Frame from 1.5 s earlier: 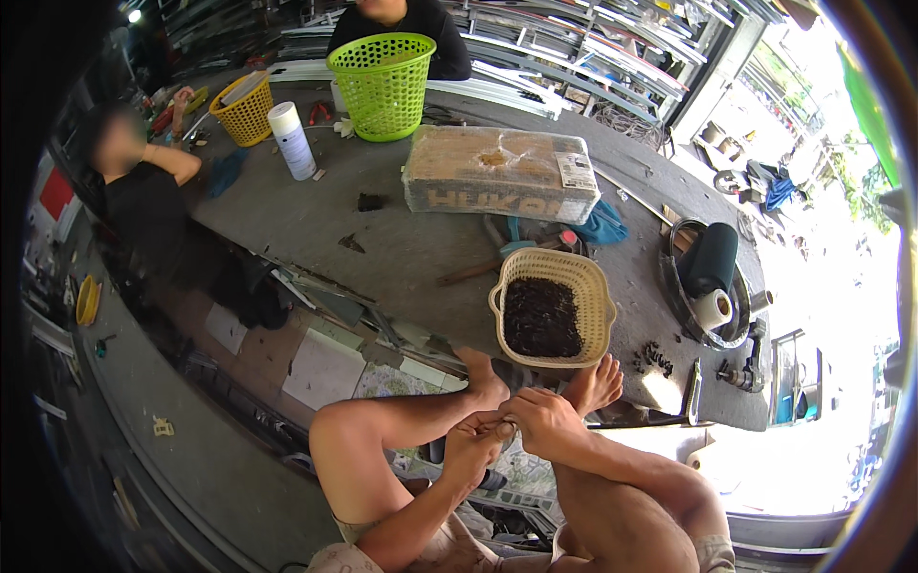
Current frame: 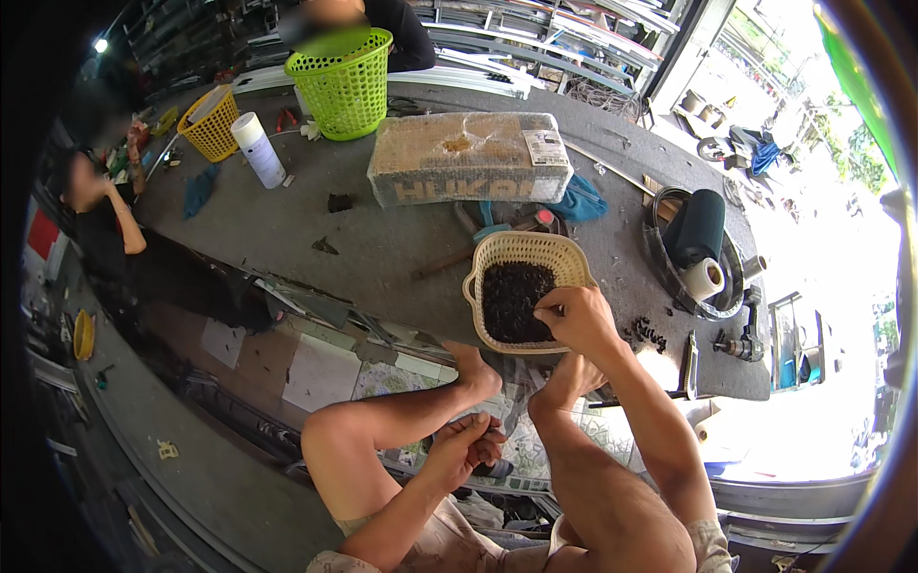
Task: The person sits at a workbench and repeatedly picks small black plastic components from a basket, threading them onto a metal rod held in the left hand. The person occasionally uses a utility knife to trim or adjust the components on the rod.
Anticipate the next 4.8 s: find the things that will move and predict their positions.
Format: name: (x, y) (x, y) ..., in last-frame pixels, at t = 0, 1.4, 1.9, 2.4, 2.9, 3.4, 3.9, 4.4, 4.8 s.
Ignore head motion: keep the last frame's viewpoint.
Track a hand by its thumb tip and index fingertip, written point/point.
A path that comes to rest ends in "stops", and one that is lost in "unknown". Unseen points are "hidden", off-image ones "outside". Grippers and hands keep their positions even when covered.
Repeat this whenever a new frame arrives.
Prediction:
metal rod with black plastic components: (480, 428) (492, 406) (489, 409) (490, 412) (475, 418) (472, 413) (483, 407) (477, 408) (487, 412)
left hand: (478, 416)/(495, 425) (489, 414)/(489, 406) (494, 416)/(491, 411) (500, 417)/(499, 408) (485, 416)/(489, 413) (478, 411)/(484, 402) (480, 412)/(486, 404) (479, 413)/(487, 408) (490, 415)/(492, 408)
right hand: (544, 315)/(544, 307) (504, 399)/(499, 391) (501, 407)/(498, 396) (507, 404)/(500, 398) (535, 321)/(535, 315) (543, 309)/(543, 303) (495, 402)/(492, 395) stops

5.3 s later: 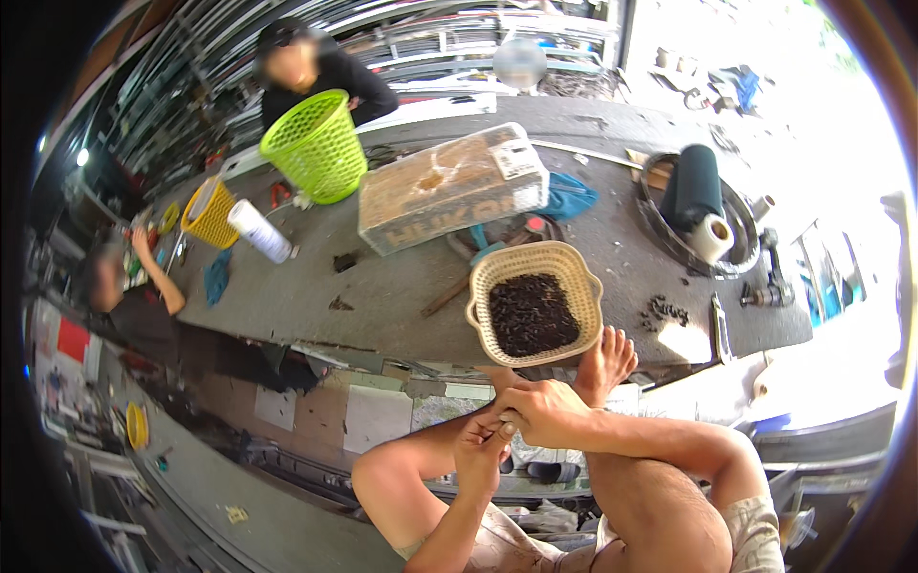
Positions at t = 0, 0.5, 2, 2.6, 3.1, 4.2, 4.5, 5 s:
metal rod with black plastic components: (499, 421) (490, 301) (507, 415) (508, 414) (513, 412) (509, 419) (493, 419) hidden
left hand: (513, 425)/(507, 419) (502, 310)/(495, 297) (500, 423)/(503, 412) (510, 422)/(510, 414) (514, 419)/(516, 416) (520, 416)/(520, 405) (506, 412)/(505, 407) (494, 414)/(502, 409)
right hand: (515, 423)/(506, 410) (597, 341)/(597, 331) (513, 396)/(510, 386) (521, 403)/(513, 396) (523, 402)/(518, 397) (531, 415)/(512, 408) (540, 334)/(533, 328) (553, 330)/(554, 326)

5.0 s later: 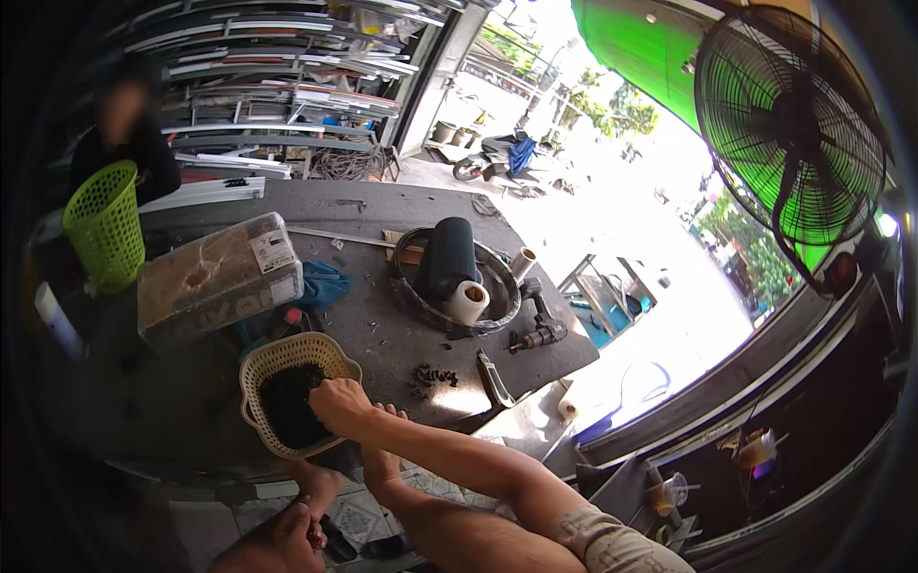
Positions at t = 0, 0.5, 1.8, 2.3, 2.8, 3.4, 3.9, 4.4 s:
metal rod with black plastic components: hidden hidden (320, 509) (308, 510) (303, 517) (316, 513) (335, 509) (326, 509)
utility knife: (493, 380) (493, 380) (493, 380) (493, 380) (493, 380) (493, 380) (493, 380) (473, 353)
left hand: (302, 505)/(309, 500) (309, 506)/(303, 487) (327, 515)/(320, 514) (323, 513)/(315, 513) (302, 512)/(300, 506) (318, 509)/(320, 506) (336, 511)/(337, 508) (327, 511)/(329, 507)
right hand: (329, 416)/(329, 412) (316, 426)/(316, 412) (322, 501)/(313, 498) (314, 502)/(302, 498) (326, 387)/(319, 372) (435, 372)/(448, 361) (420, 375)/(440, 375) (468, 335)/(468, 354)

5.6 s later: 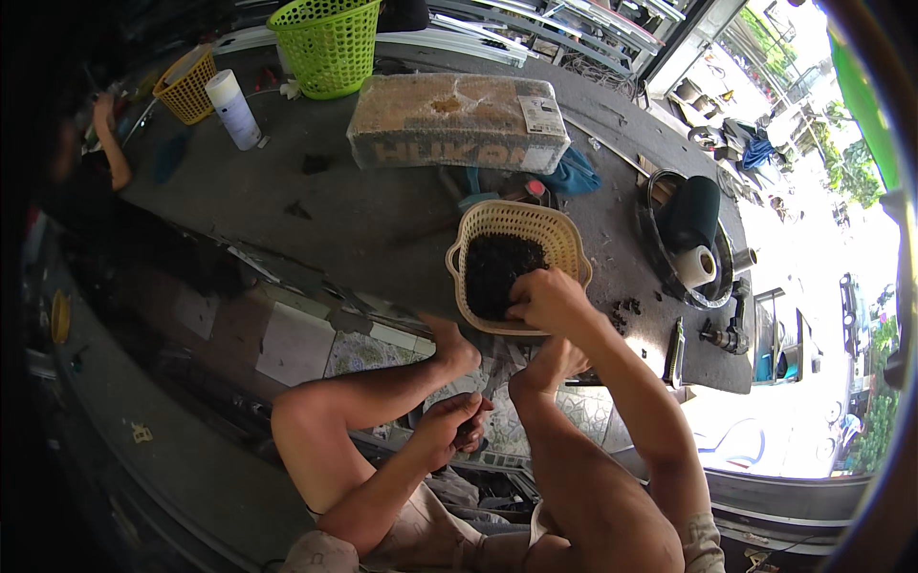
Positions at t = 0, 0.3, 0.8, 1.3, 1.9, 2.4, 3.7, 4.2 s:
metal rod with black plastic components: (475, 407) (468, 417) (422, 407) (471, 367) (491, 335) (512, 333) (462, 391) (437, 373)
small black plastic component: hidden hidden (523, 272) (550, 317) (538, 322) (519, 329) hidden hidden
left hand: (470, 394)/(488, 409) (469, 402)/(489, 401) (416, 400)/(428, 391) (463, 345)/(486, 364) (486, 339)/(493, 322) (512, 340)/(506, 332) (467, 391)/(468, 385) (431, 357)/(451, 355)
right hand: (520, 303)/(521, 293) (514, 308)/(519, 300) (524, 280)/(520, 268) (545, 324)/(545, 315) (541, 330)/(539, 316) (529, 332)/(522, 319) (529, 299)/(530, 292) (516, 308)/(522, 302)

